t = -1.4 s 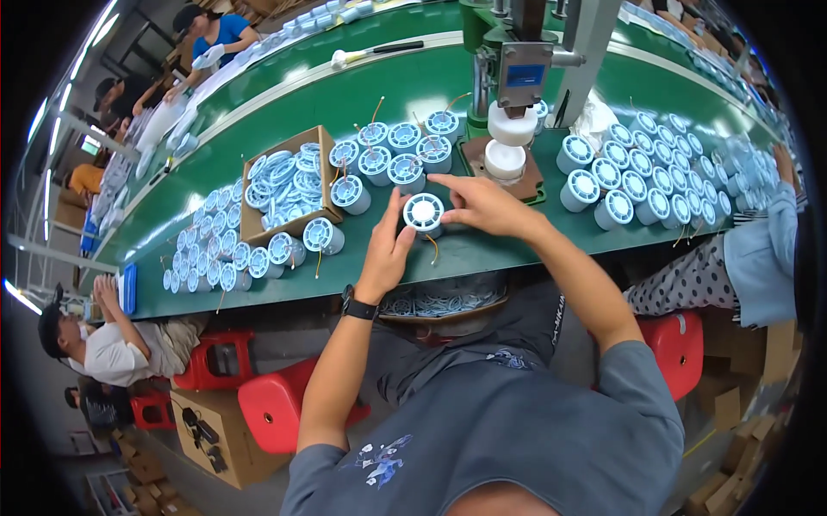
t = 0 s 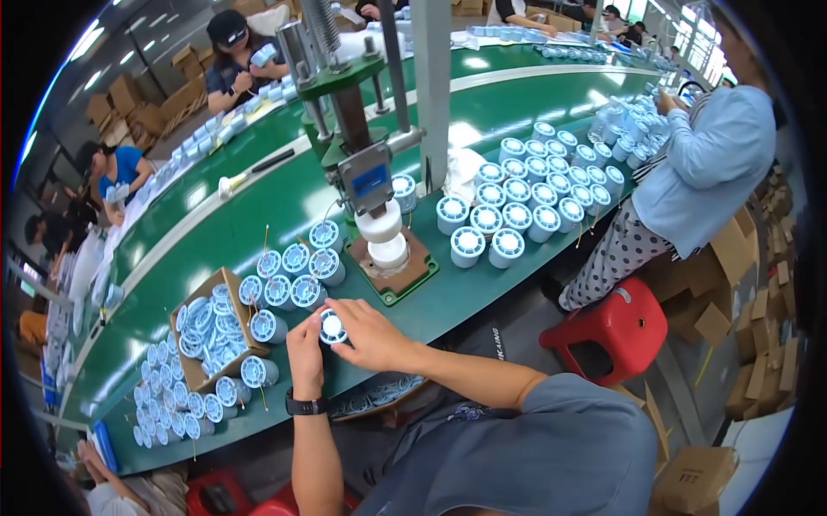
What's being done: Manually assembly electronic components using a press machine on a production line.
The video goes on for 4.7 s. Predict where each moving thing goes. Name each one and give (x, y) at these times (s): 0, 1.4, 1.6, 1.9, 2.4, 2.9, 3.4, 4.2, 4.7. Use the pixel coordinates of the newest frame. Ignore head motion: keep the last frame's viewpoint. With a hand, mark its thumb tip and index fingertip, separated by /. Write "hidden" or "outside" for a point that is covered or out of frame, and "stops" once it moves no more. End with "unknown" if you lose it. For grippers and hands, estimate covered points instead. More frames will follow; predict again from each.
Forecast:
light blue cylindrical housing: (333, 326) (361, 314) (406, 321) (486, 188) (491, 133) (421, 176) (425, 178) (438, 186) hidden
left hand: (317, 316)/(327, 307) (329, 326)/(334, 316) (319, 352)/(324, 345) (323, 353)/(329, 347) (322, 354)/(328, 350) (323, 355)/(329, 350) (358, 315)/(363, 307) (371, 324)/(375, 317) (343, 339)/(347, 332)
right hand: (332, 351)/(328, 302) (360, 339)/(355, 294) (407, 348)/(394, 297) (478, 214)/(479, 166) (483, 142)/(488, 115) (425, 192)/(412, 156) (431, 194)/(413, 159) (452, 199)/(437, 173) (453, 184)/(440, 167)

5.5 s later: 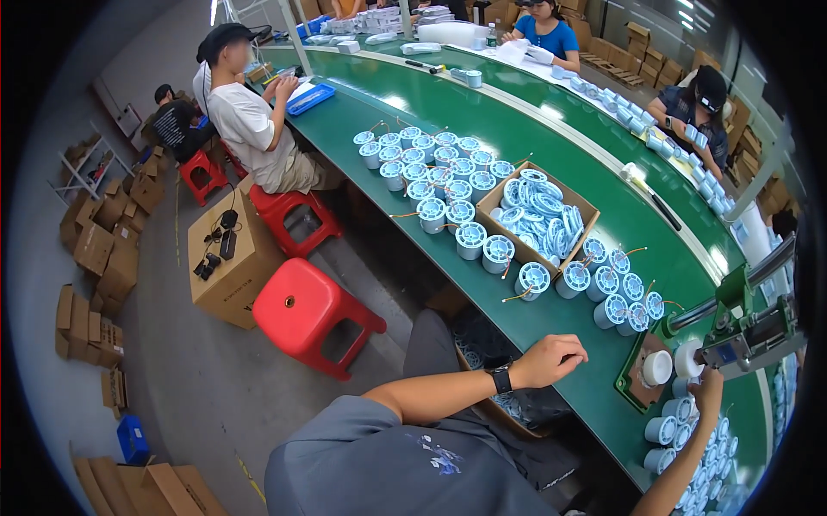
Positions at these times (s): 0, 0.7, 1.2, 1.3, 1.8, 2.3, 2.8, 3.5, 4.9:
light blue cylindrical housing with wire: (532, 280) (532, 280) (533, 281) (536, 284) (605, 343) stops
light blue cylindrical housing with wire: (498, 253) (498, 253) (498, 250) (500, 249) (504, 258) (532, 305) (546, 307) (550, 308) (542, 299)
left hand: (578, 359)/(583, 360) (436, 229)/(439, 222) (504, 279)/(509, 258) (505, 274)/(509, 256) (505, 269)/(509, 264) (524, 307)/(526, 303) (523, 326)/(532, 319) (539, 300)/(553, 287) (533, 317)/(540, 266)
right hand: (691, 391)/(700, 374) (552, 359)/(557, 346) (521, 299)/(536, 282) (526, 304)/(541, 289) (594, 361)/(610, 348) (524, 325)/(541, 297) (542, 325)/(546, 302) (533, 322)/(548, 300) (554, 322)/(572, 282)

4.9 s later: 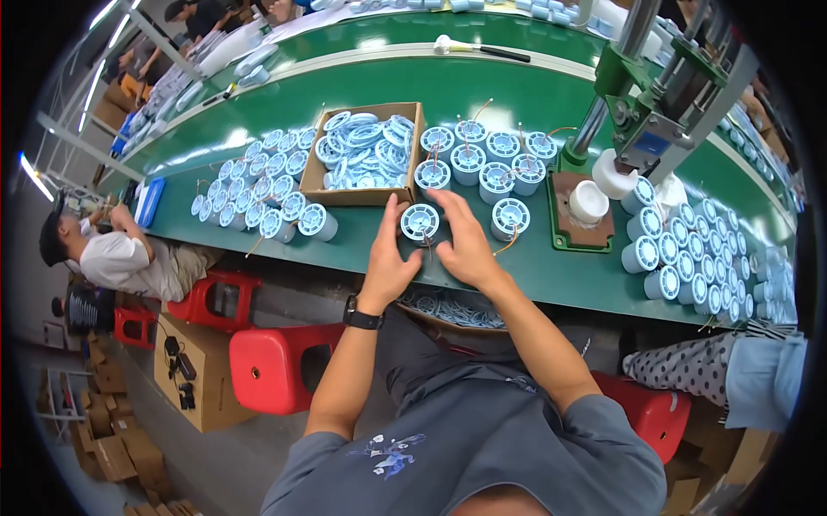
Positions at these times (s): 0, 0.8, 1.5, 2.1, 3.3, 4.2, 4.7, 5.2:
light blue cylindrical housing with wire: (420, 224) (452, 229) stops
small white disc: hidden hidden hidden hidden (407, 249) (447, 221) stops
small white disc: hidden hidden hidden hidden (550, 268) (516, 215) (507, 218) (506, 218)
left hand: (426, 244)/(398, 196) (455, 245)/(445, 196) (523, 242)/(518, 196) (337, 157)/(340, 154) (411, 258)/(410, 238) (447, 226)/(452, 209) stops
right hand: (449, 235)/(435, 188) (507, 239)/(515, 205) (524, 253)/(538, 228) (384, 167)/(368, 165) (553, 284)/(546, 269) (519, 229)/(522, 218) (511, 233)/(513, 225) (510, 232)/(512, 223)

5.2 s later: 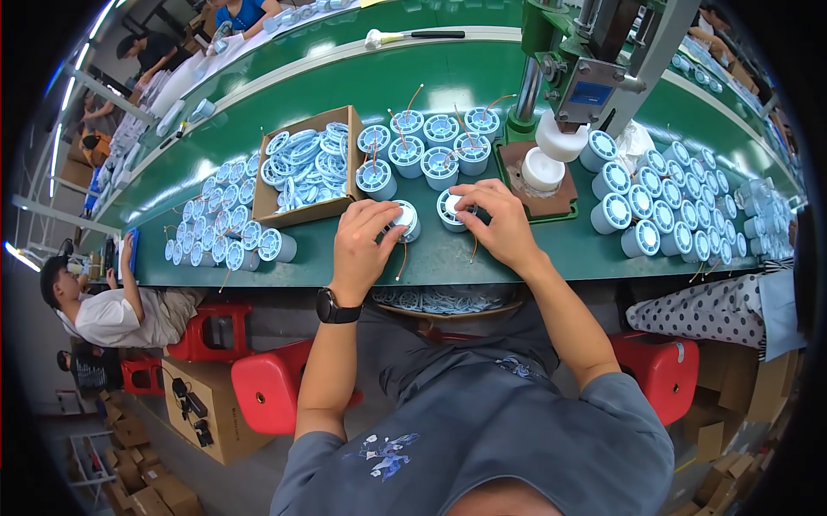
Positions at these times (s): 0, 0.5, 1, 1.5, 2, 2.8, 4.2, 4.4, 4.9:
light blue slotted ring cover: hidden hidden hidden hidden hidden (352, 250) (371, 235) (396, 219) (400, 219)
light blue slotted ring cover: hidden hidden hidden hidden hidden (517, 238) (504, 247) stops
left hand: (396, 225)/(398, 210) (392, 226)/(392, 212) (400, 229)/(396, 213) (304, 188)/(296, 175) (276, 180)/(274, 172) (361, 264)/(341, 236) (394, 251)/(361, 213) (415, 238)/(386, 196) (414, 239)/(395, 196)
right hand: (461, 217)/(461, 207) (461, 217)/(461, 208) (457, 225)/(455, 202) (389, 190)/(376, 177) (319, 172)/(320, 171) (535, 246)/(525, 232) (495, 263)/(500, 235) stops

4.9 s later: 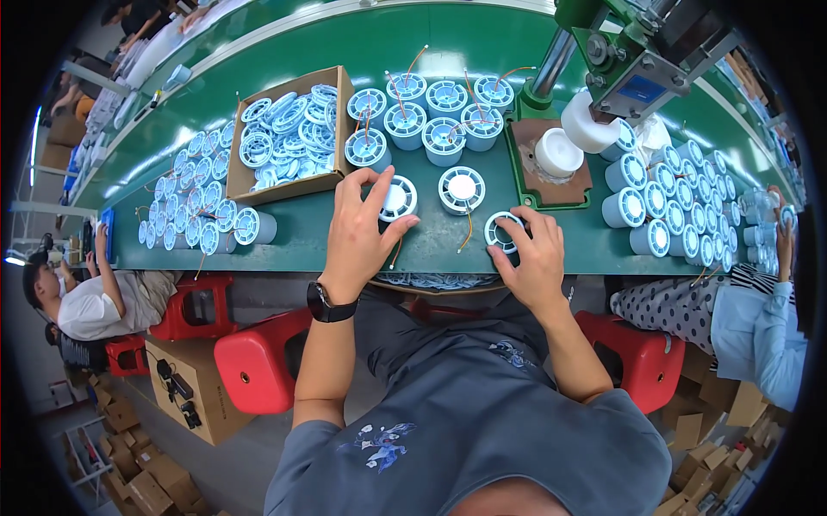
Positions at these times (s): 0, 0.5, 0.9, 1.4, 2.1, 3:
light blue cylindrical housing with wire: (461, 190) (461, 190) (461, 190) (460, 190) (477, 207) (546, 147)
small white disc: (461, 186) (461, 186) (461, 186) (460, 186) (478, 204) hidden
light blue slotted ring cover: (504, 232) (505, 224) (461, 184) (460, 186) (478, 204) hidden
left hand: (409, 218)/(389, 170) (405, 216)/(388, 169) (409, 214)/(391, 168) (407, 212)/(385, 166) (482, 233)/(454, 177) (566, 152)/(552, 112)
right hand: (494, 251)/(502, 224) (496, 248)/(504, 201) (472, 208)/(448, 136) (472, 212)/(446, 146) (509, 234)/(508, 167) unknown

